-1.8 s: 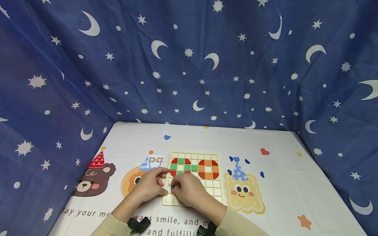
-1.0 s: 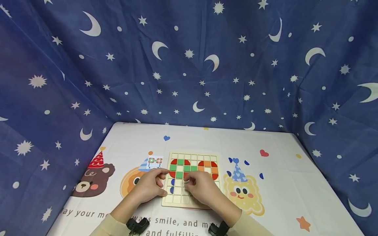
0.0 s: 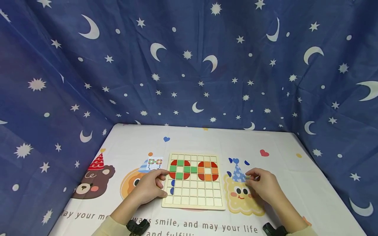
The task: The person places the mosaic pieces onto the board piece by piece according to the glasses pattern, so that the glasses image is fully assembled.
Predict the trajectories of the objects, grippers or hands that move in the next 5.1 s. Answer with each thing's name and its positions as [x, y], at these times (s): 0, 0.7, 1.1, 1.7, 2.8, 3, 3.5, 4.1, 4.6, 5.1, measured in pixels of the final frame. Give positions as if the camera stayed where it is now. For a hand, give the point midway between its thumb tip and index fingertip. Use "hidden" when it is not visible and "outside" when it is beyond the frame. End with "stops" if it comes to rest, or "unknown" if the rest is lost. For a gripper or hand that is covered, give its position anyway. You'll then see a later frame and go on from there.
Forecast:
blue half-round mosaic piece: [262, 176] [262, 176] [258, 175] [231, 181] [179, 198] [177, 198] stops
right hand: [245, 179] [262, 178] [258, 178] [231, 183] [179, 199] [178, 200] [179, 201] [178, 201] [179, 199] [194, 190]

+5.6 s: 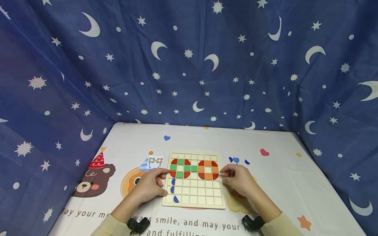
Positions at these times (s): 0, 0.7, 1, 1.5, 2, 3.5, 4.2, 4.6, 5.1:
blue half-round mosaic piece: [229, 173] [228, 173] [227, 173] [219, 182] [216, 184] stops
blue half-round mosaic piece: [231, 159] [231, 159] [231, 159] [231, 159] [231, 159] [231, 162] [224, 177] [218, 189] [217, 192]
right hand: [220, 177] [226, 174] [225, 175] [217, 183] [216, 184] [229, 163] [222, 179] [216, 191] [218, 192]

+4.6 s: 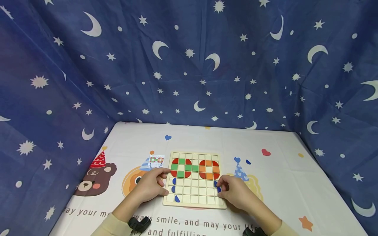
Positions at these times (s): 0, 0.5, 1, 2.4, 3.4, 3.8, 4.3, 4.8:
blue half-round mosaic piece: [249, 162] [249, 162] [249, 162] [249, 162] [235, 171] [223, 184] [213, 195] [212, 198]
right hand: [217, 191] [219, 192] [218, 191] [248, 163] [234, 173] [222, 185] [212, 196] [211, 199]

